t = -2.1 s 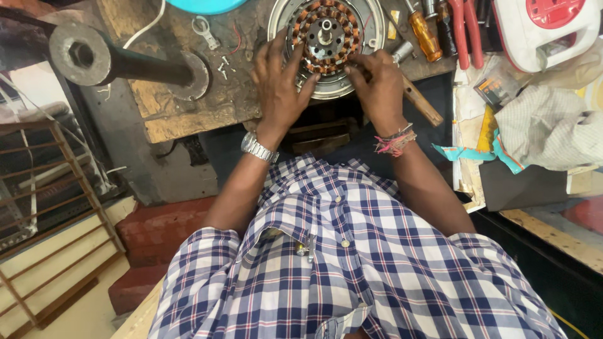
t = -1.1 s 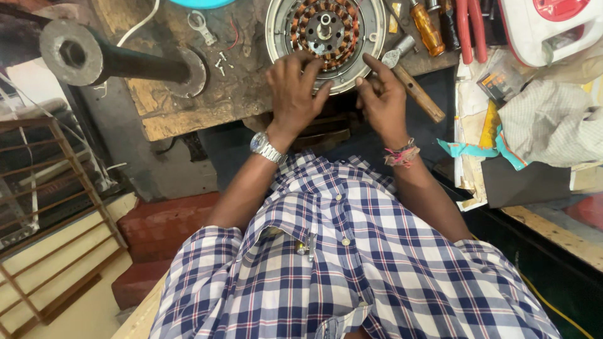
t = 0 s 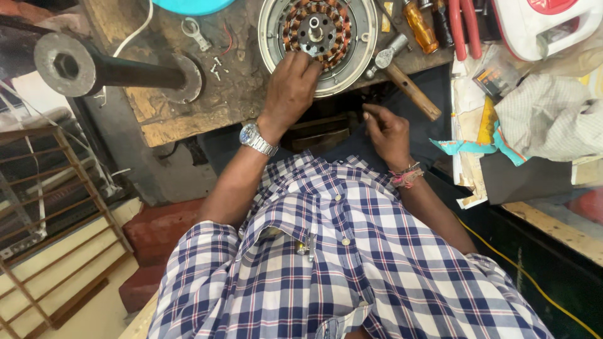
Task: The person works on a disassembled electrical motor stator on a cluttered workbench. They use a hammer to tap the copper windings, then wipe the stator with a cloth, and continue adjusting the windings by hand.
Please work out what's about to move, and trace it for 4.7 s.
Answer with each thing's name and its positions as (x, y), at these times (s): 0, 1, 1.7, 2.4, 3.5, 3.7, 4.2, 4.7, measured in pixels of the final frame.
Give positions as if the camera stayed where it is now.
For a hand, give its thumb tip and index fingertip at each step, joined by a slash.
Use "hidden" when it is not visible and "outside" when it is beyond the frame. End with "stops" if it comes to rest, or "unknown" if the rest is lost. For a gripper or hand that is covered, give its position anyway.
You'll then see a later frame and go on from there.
left hand: (315, 73)/(318, 65) (322, 57)/(316, 51) (311, 52)/(309, 48) (292, 61)/(291, 48) (322, 77)/(324, 64) (324, 73)/(332, 59) (324, 72)/(331, 67) (321, 77)/(323, 71)

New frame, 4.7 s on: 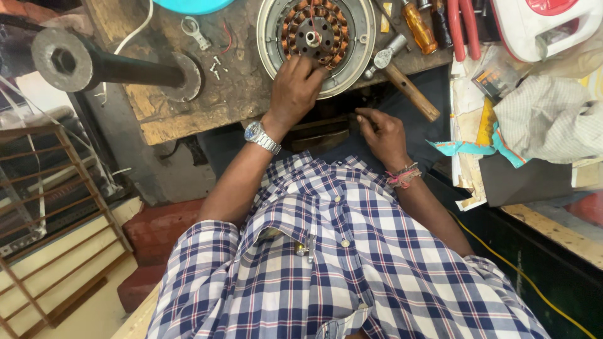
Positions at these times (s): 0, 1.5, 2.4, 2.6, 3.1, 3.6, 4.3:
red-handled pliers: (461, 17) (461, 17) (461, 17) (461, 17) (455, 11) (467, 13) (350, 117)
left hand: (321, 77)/(323, 71) (324, 75)/(324, 46) (323, 74)/(318, 54) (323, 75)/(318, 55) (323, 75)/(318, 56) (323, 77)/(322, 60) (314, 75)/(312, 57)
right hand: (359, 117)/(359, 109) (358, 118)/(357, 110) (335, 72)/(338, 68) (333, 73)/(338, 67) (443, 45)/(465, 29) (468, 35)/(468, 42) (368, 128)/(356, 139)

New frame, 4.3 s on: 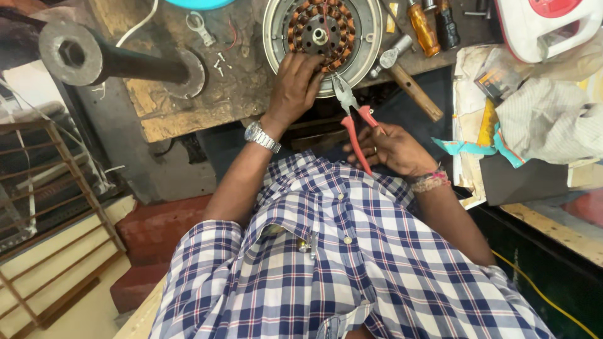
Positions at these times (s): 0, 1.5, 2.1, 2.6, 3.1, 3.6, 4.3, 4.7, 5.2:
red-handled pliers: (355, 118) (354, 114) (350, 141) (404, 104) (451, 38) (468, 23) stops
left hand: (320, 76)/(320, 57) (324, 81)/(327, 63) (324, 76)/(322, 56) (320, 75)/(327, 62) (312, 78)/(320, 70) (312, 77)/(316, 71) (277, 61)/(296, 58) (302, 71)/(304, 67) (344, 99)/(351, 113)
right hand: (372, 129)/(359, 140) (357, 142)/(359, 144) (353, 158)/(349, 141) (398, 129)/(392, 126) (435, 71)/(451, 49) (465, 58)/(476, 28) (368, 136)/(367, 125) (397, 132)/(397, 122) (542, 147)/(587, 123)

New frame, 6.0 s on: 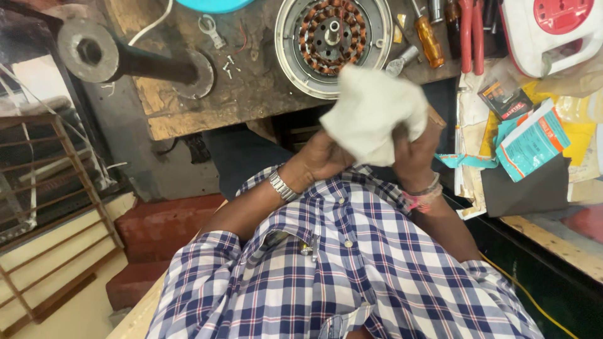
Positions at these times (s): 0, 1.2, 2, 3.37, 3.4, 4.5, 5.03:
white wiping cloth: (375, 113) (358, 140) (385, 153) (363, 158) (363, 158) (550, 166) (550, 166)
left hand: (340, 123)/(370, 111) (354, 125)/(365, 124) (352, 137)/(375, 138) (374, 162)/(376, 167) (373, 164)/(375, 168) (336, 31)/(336, 12) (345, 30)/(326, 11)
right hand: (400, 119)/(400, 100) (380, 147)/(386, 123) (406, 137)/(412, 128) (351, 182)/(364, 128) (351, 183)/(363, 130) (410, 117)/(419, 92) (400, 108)/(410, 83)

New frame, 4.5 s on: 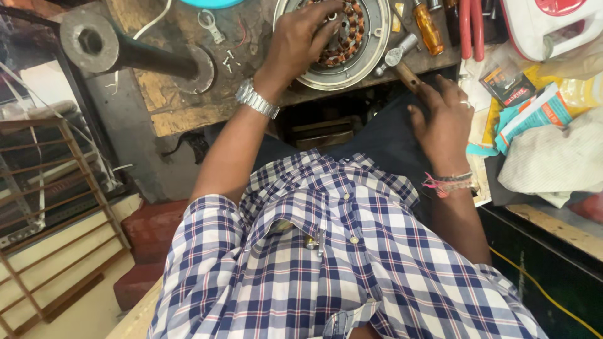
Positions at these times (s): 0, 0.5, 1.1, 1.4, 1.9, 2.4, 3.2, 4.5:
copper-wound motor stator in round metal housing: (334, 31) (332, 30) (331, 28) (328, 33) (324, 35) stops
left hand: (336, 23)/(337, 4) (345, 21)/(326, 3) (284, 36)/(264, 23) (288, 29)/(278, 17) outside outside outside outside
right hand: (411, 110)/(420, 85) (402, 102)/(411, 75) (400, 72)/(408, 54) (372, 17)/(386, 4) outside outside outside outside

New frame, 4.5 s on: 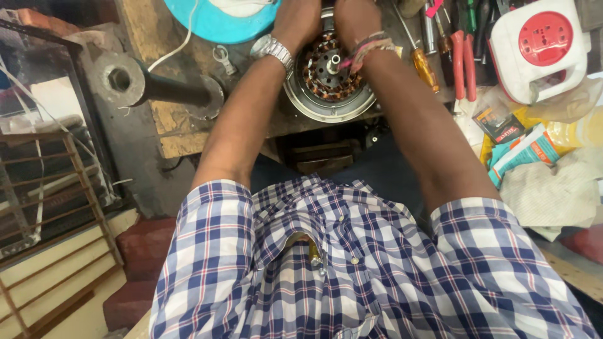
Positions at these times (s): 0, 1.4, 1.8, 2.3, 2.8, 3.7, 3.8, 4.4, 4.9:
copper-wound motor stator in round metal housing: (332, 68) (334, 68) (333, 72) (329, 70) (341, 70) (345, 71) stops
left hand: (313, 10)/(316, 5) (319, 8)/(319, 7) (321, 3)/(317, 8) (309, 27)/(306, 20) (324, 21)/(320, 14) (304, 65)/(296, 58) (304, 72)/(296, 61) (307, 69)/(296, 57) (287, 48)/(283, 35)
right hand: (346, 14)/(347, 10) (340, 10)/(341, 10) (337, 11)/(336, 7) (351, 29)/(353, 25) (356, 20)/(358, 13) (378, 52)/(387, 38) (381, 52)/(388, 38) (388, 63)/(399, 44) (414, 101)/(419, 84)

